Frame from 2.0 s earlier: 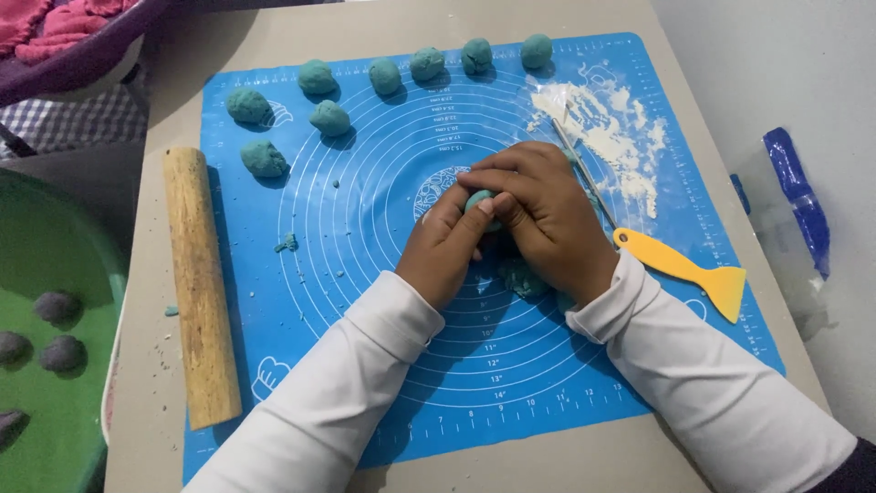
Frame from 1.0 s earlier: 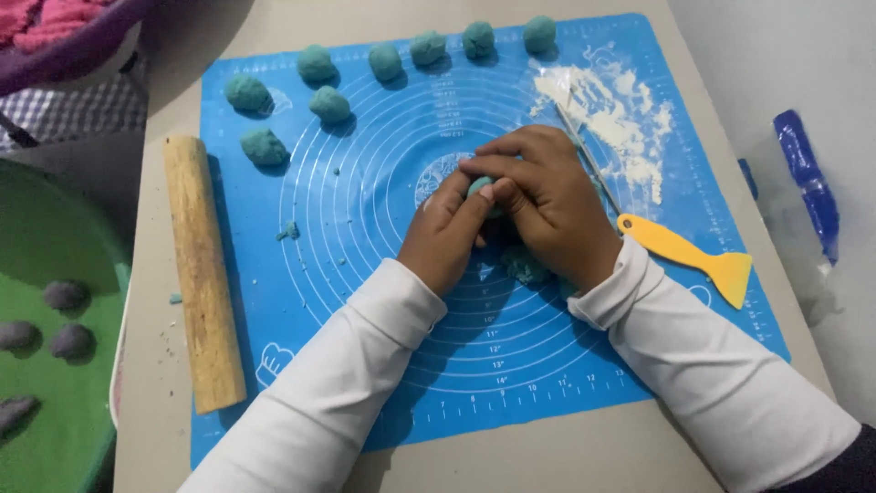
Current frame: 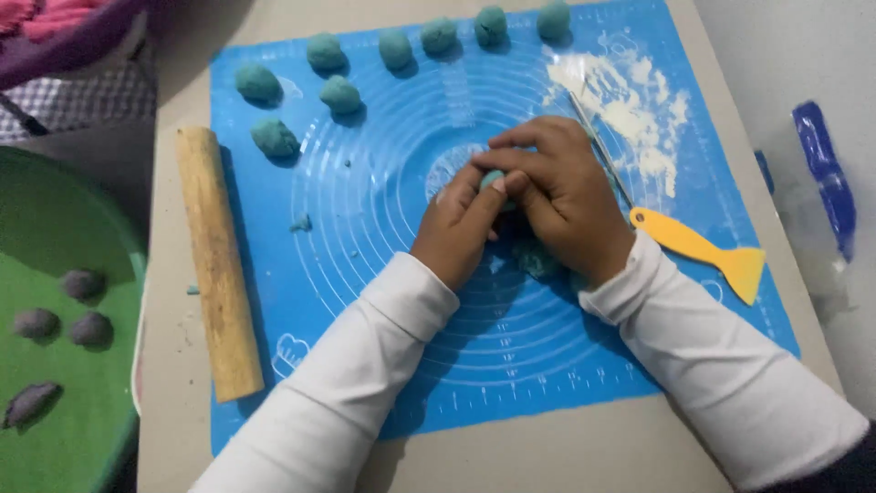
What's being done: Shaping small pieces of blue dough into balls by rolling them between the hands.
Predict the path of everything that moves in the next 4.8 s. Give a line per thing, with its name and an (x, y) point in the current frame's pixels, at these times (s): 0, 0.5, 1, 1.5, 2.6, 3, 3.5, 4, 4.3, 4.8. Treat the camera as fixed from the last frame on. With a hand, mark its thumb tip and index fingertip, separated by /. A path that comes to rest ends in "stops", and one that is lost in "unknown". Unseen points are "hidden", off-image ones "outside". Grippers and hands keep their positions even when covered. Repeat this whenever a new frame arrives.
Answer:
left hand: (497, 180)/(515, 166) (490, 180)/(511, 170) (487, 181)/(504, 172) (488, 198)/(500, 171) (484, 195)/(499, 173) (490, 197)/(497, 173) (490, 195)/(502, 165) (494, 189)/(500, 168) (491, 184)/(513, 182) (492, 185)/(515, 183)
right hand: (502, 176)/(476, 154) (503, 201)/(482, 161) (488, 207)/(483, 155) (499, 213)/(485, 164) (503, 214)/(504, 164) (513, 205)/(497, 153) (508, 200)/(494, 155) (499, 204)/(493, 164) (492, 220)/(494, 182) (497, 212)/(499, 185)

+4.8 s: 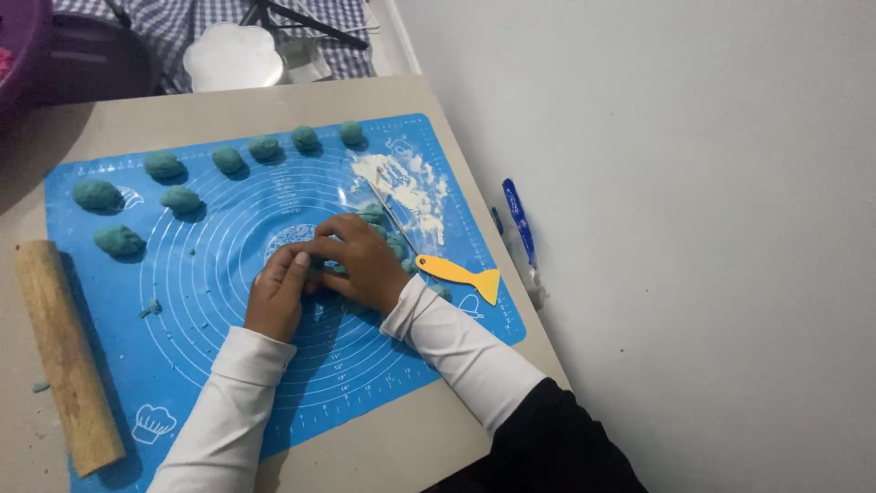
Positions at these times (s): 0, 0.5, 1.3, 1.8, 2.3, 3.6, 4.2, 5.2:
left hand: (301, 255)/(321, 249) (293, 267)/(300, 235) (322, 337)/(304, 317) (311, 362)/(263, 285) (331, 375)/(261, 288) (324, 377)/(244, 297) (311, 366)/(249, 291) (279, 355)/(242, 291)
right hand: (314, 271)/(308, 253) (308, 275)/(305, 263) (268, 311)/(245, 250) (279, 389)/(258, 317) (226, 352)/(213, 270) (237, 313)/(218, 250) (203, 378)/(175, 313) (222, 400)/(195, 336)

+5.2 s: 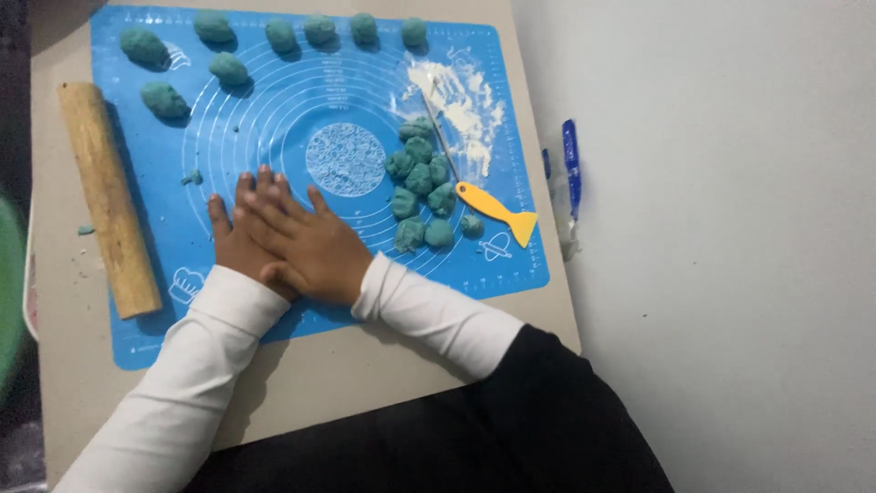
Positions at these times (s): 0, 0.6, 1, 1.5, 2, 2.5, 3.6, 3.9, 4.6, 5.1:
left hand: (310, 251)/(282, 179) (352, 261)/(277, 179) (324, 261)/(280, 181) (342, 267)/(283, 187) (349, 267)/(268, 177) (332, 260)/(284, 183) (213, 283)/(217, 201) (339, 267)/(268, 179) (306, 253)/(263, 177) (338, 259)/(254, 174)
right hand: (256, 280)/(236, 214) (242, 173)/(238, 126) (289, 255)/(281, 201) (210, 191)/(205, 122) (286, 195)/(283, 144) (237, 231)/(229, 165) (216, 266)/(210, 198) (239, 198)/(237, 134) (243, 255)/(238, 184) (240, 154)/(239, 106)

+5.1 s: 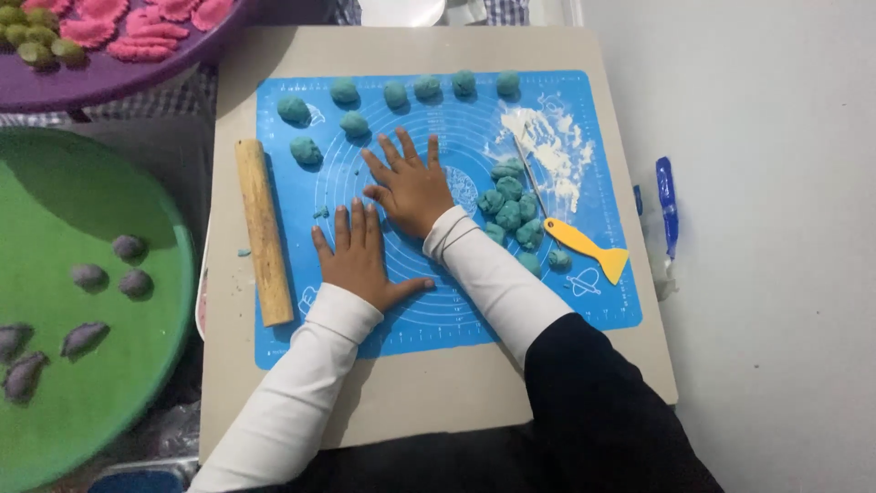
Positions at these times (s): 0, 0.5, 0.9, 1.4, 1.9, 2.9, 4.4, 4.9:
left hand: (436, 286)/(371, 209) (407, 280)/(374, 210) (400, 270)/(382, 208) (434, 282)/(373, 209) (421, 282)/(374, 207) (427, 288)/(374, 210) (425, 280)/(372, 204) (425, 276)/(376, 205)
right hand: (362, 192)/(363, 154) (372, 277)/(366, 224) (339, 270)/(336, 208) (363, 204)/(367, 161) (409, 263)/(399, 229) (370, 231)/(370, 194) (358, 228)/(360, 187) (363, 225)/(360, 185)

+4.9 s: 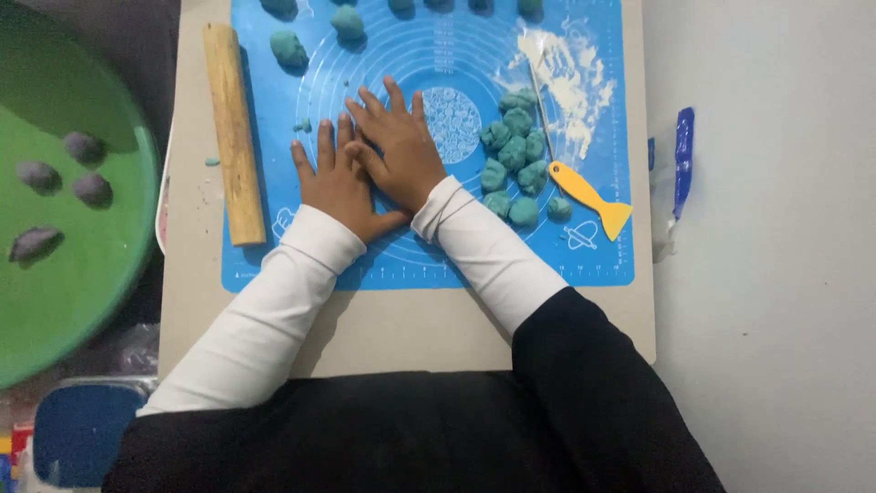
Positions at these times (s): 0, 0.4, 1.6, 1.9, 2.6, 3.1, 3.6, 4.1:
left hand: (414, 213)/(366, 127) (410, 220)/(361, 131) (378, 193)/(368, 126) (379, 196)/(366, 126) (382, 202)/(367, 130) (384, 203)/(368, 132) (386, 198)/(367, 128) (387, 195)/(364, 131)
right hand: (349, 147)/(348, 100) (343, 150)/(346, 101) (332, 206)/(335, 133) (338, 197)/(338, 129) (341, 202)/(334, 142) (343, 197)/(339, 136) (347, 196)/(337, 134) (348, 187)/(338, 152)

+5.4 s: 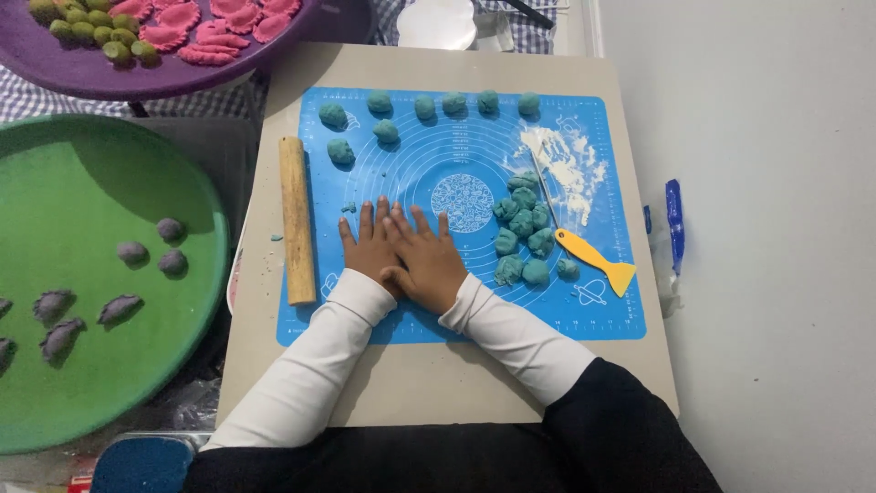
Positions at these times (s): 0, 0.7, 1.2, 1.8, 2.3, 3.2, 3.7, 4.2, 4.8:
left hand: (408, 263)/(398, 210) (423, 267)/(396, 208) (429, 270)/(397, 209) (418, 265)/(397, 210) (414, 266)/(396, 211) (414, 270)/(395, 210) (438, 269)/(395, 210) (421, 266)/(397, 211) (439, 269)/(395, 211)
right hand: (376, 277)/(384, 220) (415, 246)/(412, 215) (406, 232)/(406, 196) (391, 242)/(391, 205) (384, 272)/(396, 224) (392, 269)/(394, 231) (418, 234)/(422, 204) (384, 255)/(386, 209) (445, 240)/(451, 206)

